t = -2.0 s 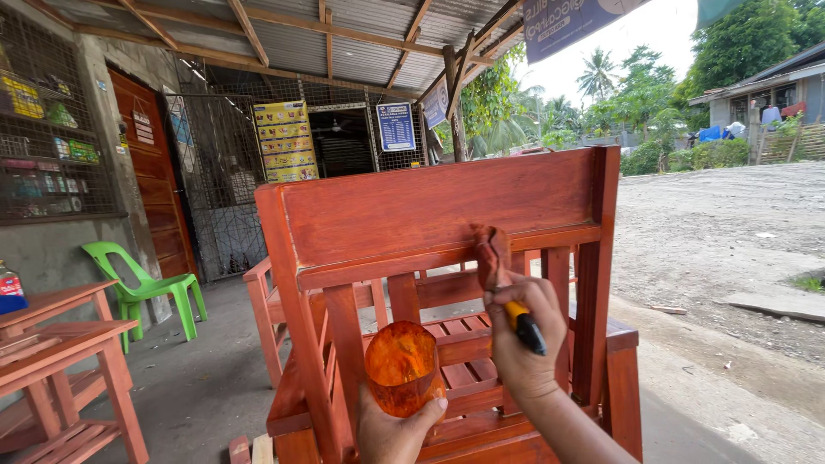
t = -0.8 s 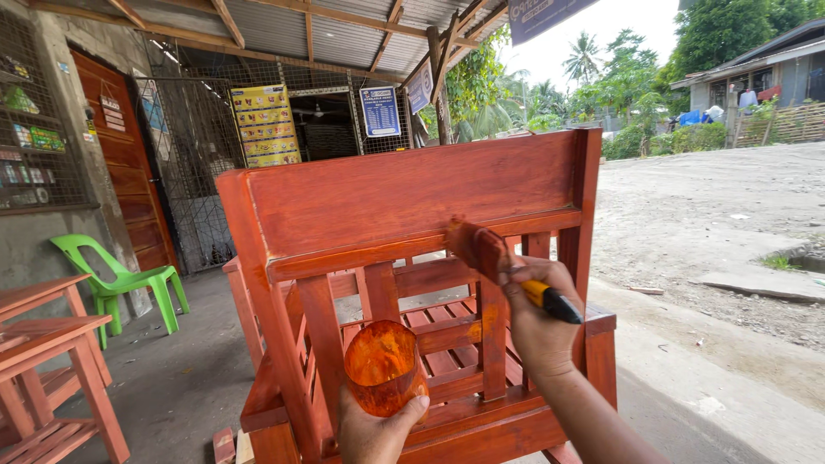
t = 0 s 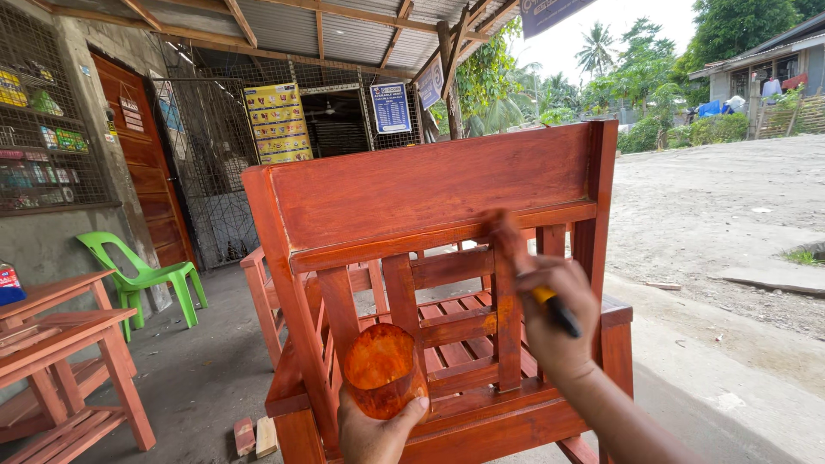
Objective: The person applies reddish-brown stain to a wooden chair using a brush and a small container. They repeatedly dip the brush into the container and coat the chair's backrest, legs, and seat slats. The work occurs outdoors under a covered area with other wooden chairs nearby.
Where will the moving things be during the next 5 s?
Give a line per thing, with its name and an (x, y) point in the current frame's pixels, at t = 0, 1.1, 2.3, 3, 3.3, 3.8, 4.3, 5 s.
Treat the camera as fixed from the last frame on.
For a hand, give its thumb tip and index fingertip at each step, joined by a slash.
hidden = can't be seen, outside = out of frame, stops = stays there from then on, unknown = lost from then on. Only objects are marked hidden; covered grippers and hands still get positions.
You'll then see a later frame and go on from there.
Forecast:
orange-stained plastic cup: (383, 371) (356, 390) (358, 409) (330, 394) (312, 395) (323, 405) (319, 416) (310, 409)
paintbrush with yellow and black handle: (526, 271) (443, 408) (449, 418) (392, 344) (379, 323) (395, 403) (411, 453) (383, 347)
left hand: (419, 396)/(372, 361) (397, 413)/(346, 384) (396, 435)/(344, 407) (372, 415)/(317, 388) (352, 415)/(298, 387) (366, 426)/(310, 407) (362, 435)/(304, 417) (352, 431)/(295, 404)
right hand: (515, 283)/(522, 288) (449, 443)/(442, 437) (459, 432)/(451, 430) (406, 363)/(383, 353) (383, 341)/(371, 335) (405, 440)/(400, 432) outside (398, 357)/(393, 357)

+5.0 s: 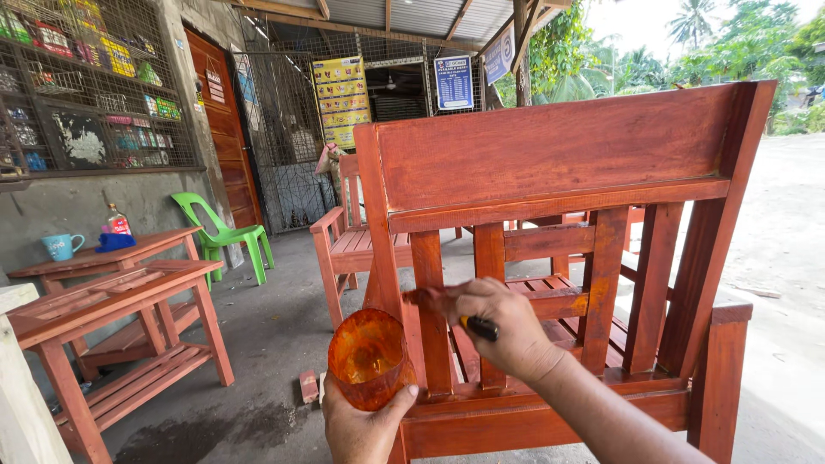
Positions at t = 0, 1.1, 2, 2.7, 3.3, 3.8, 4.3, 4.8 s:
orange-stained plastic cup: (370, 360) (358, 365) (352, 372) (333, 372) (327, 387) (327, 394) (327, 395) (340, 396)
paintbrush with yellow and black handle: (449, 311) (476, 297) (472, 387) (424, 298) (423, 291) (435, 366) (441, 378) (436, 402)
left hand: (409, 386)/(356, 353) (398, 390)/(342, 360) (393, 397)/(336, 366) (376, 401)/(315, 371) (372, 414)/(300, 384) (371, 417)/(310, 398) (373, 419)/(309, 397) (383, 424)/(324, 398)
right hand: (462, 323)/(458, 321) (463, 303)/(471, 304) (464, 395)/(465, 389) (412, 303)/(414, 300) (407, 297)/(409, 295) (421, 376)/(423, 375) (429, 385)/(432, 385) (432, 415)/(432, 409)

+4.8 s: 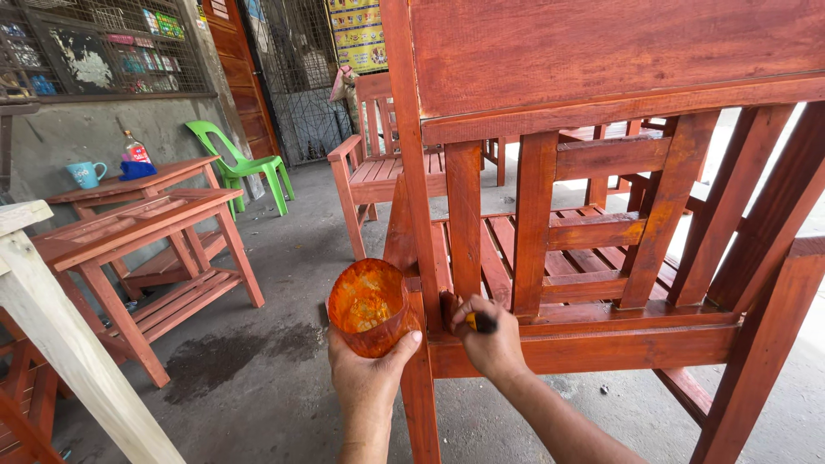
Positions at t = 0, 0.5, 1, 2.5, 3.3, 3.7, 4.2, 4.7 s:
orange-stained plastic cup: (371, 307) (375, 310) (362, 310) (374, 302) (385, 286) (377, 288) (374, 293) (383, 297)
paintbrush with yellow and black handle: (464, 316) (470, 361) (466, 339) (464, 289) (502, 365) (490, 318) (487, 199) (488, 323)
left hand: (413, 333)/(356, 308) (416, 331)/(359, 314) (404, 334)/(344, 305) (419, 325)/(354, 298) (429, 311)/(365, 286) (422, 314)/(354, 292) (423, 319)/(354, 293) (427, 323)/(358, 301)
right hand: (459, 327)/(460, 322) (471, 379)/(471, 374) (460, 350)/(459, 344) (475, 322)/(456, 311) (489, 371)/(494, 370) (480, 324)/(482, 323) (472, 209)/(480, 209) (475, 327)/(478, 326)

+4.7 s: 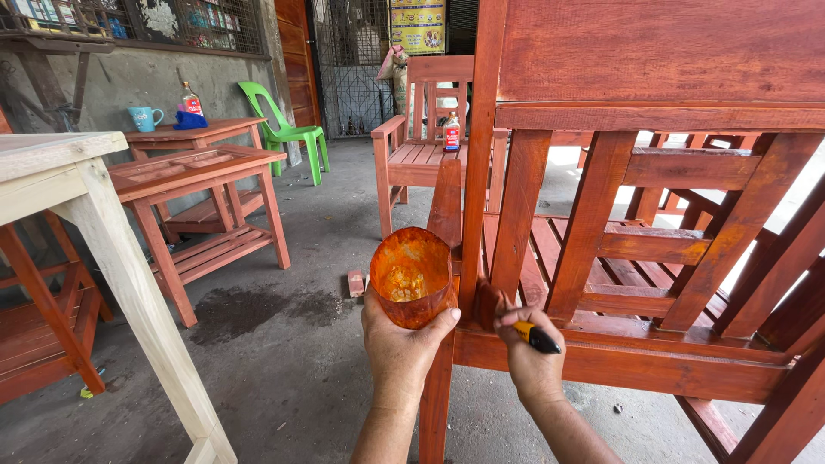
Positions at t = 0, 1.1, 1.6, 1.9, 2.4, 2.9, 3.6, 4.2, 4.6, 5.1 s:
orange-stained plastic cup: (412, 277) (460, 257) (513, 261) (530, 265) (534, 266) (548, 273) (500, 265) (515, 285) (564, 345) (577, 350)
paintbrush with yellow and black handle: (512, 321) (519, 106) (795, 139) outside (737, 298) (685, 358) (626, 291) (708, 300) (738, 327) (610, 386)
left hand: (453, 309)/(387, 277) (504, 290)/(440, 246) (558, 297)/(495, 254) (573, 303)/(507, 256) (575, 304)/(515, 262) (587, 313)/(525, 262) (541, 300)/(480, 256) (551, 328)/(491, 270) (583, 376)/(536, 303) (603, 402)/(549, 320)
right hand: (497, 322)/(501, 323) (502, 114)/(521, 113) (786, 144)/(822, 148) outside (741, 304)/(761, 312) (684, 346)/(698, 357) (595, 300)/(604, 301) (694, 298)/(703, 302) (730, 357)/(741, 349) (608, 405)/(597, 405)

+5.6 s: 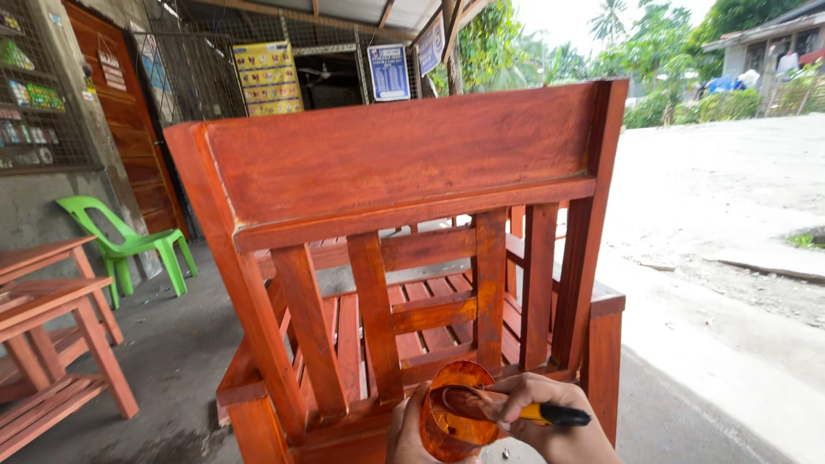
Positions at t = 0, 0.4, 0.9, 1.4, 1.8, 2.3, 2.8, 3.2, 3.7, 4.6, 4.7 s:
orange-stained plastic cup: (459, 410) (475, 370) (443, 381) (434, 392) (419, 390) (423, 391) (415, 395) (405, 398) (402, 392) (413, 387) (410, 390)
paintbrush with yellow and black handle: (507, 407) (588, 324) (606, 260) (586, 377) (581, 358) (602, 274) (578, 381) (540, 393) (559, 344) (546, 294) (535, 315)
left hand: (479, 440)/(426, 376) (494, 418)/(442, 345) (466, 427)/(408, 358) (461, 439)/(401, 375) (445, 439)/(390, 374) (455, 435)/(395, 372) (446, 439)/(393, 383) (435, 443)/(376, 379) (433, 435)/(381, 377) (445, 432)/(393, 377) (442, 434)/(387, 372)
right hand: (499, 422)/(513, 421) (609, 327)/(610, 324) (620, 264)/(634, 264) (587, 374)/(600, 380) (582, 345)/(585, 348) (604, 275)/(626, 278) (574, 380)/(584, 379) (533, 388)/(538, 387) (551, 347)/(549, 342) (536, 299)/(537, 302) (529, 328)/(529, 324)

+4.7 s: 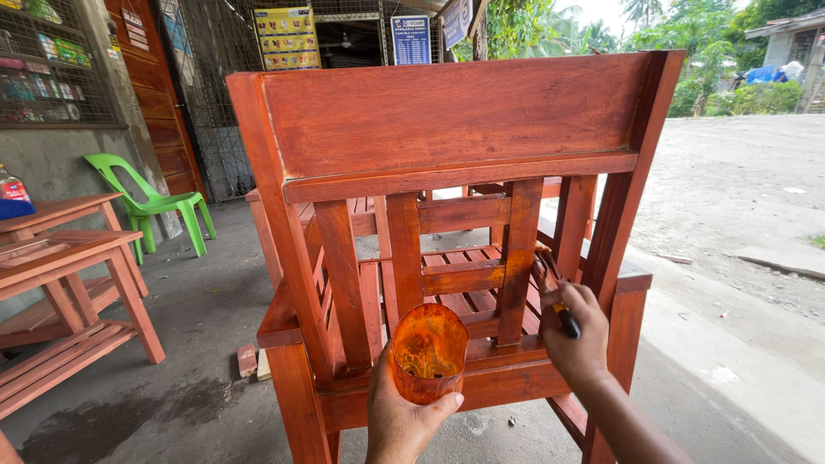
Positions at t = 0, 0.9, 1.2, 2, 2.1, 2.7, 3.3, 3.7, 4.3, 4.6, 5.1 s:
orange-stained plastic cup: (428, 353) (433, 350) (434, 350) (441, 350) (443, 349) (429, 358) (440, 351) (466, 350) (477, 354) stops
paintbrush with yellow and black handle: (554, 293) (581, 226) (549, 312) (619, 288) (630, 247) (596, 310) (637, 248) (629, 295) (679, 250) (671, 265) (667, 255)
left hand: (457, 396)/(406, 335) (461, 390)/(409, 331) (463, 393)/(416, 337) (470, 394)/(418, 333) (472, 393)/(420, 332) (459, 398)/(404, 341) (469, 394)/(422, 337) (494, 394)/(444, 336) (507, 399)/(456, 337) stops
right hand: (547, 304)/(548, 301) (564, 232)/(573, 232) (541, 319)/(548, 317) (605, 288)/(613, 286) (618, 250)/(629, 249) (588, 321)/(590, 317) (625, 256)/(626, 255) (620, 315)/(612, 314) (674, 237)/(685, 240) (663, 258)/(672, 259) (661, 244)/(671, 245)

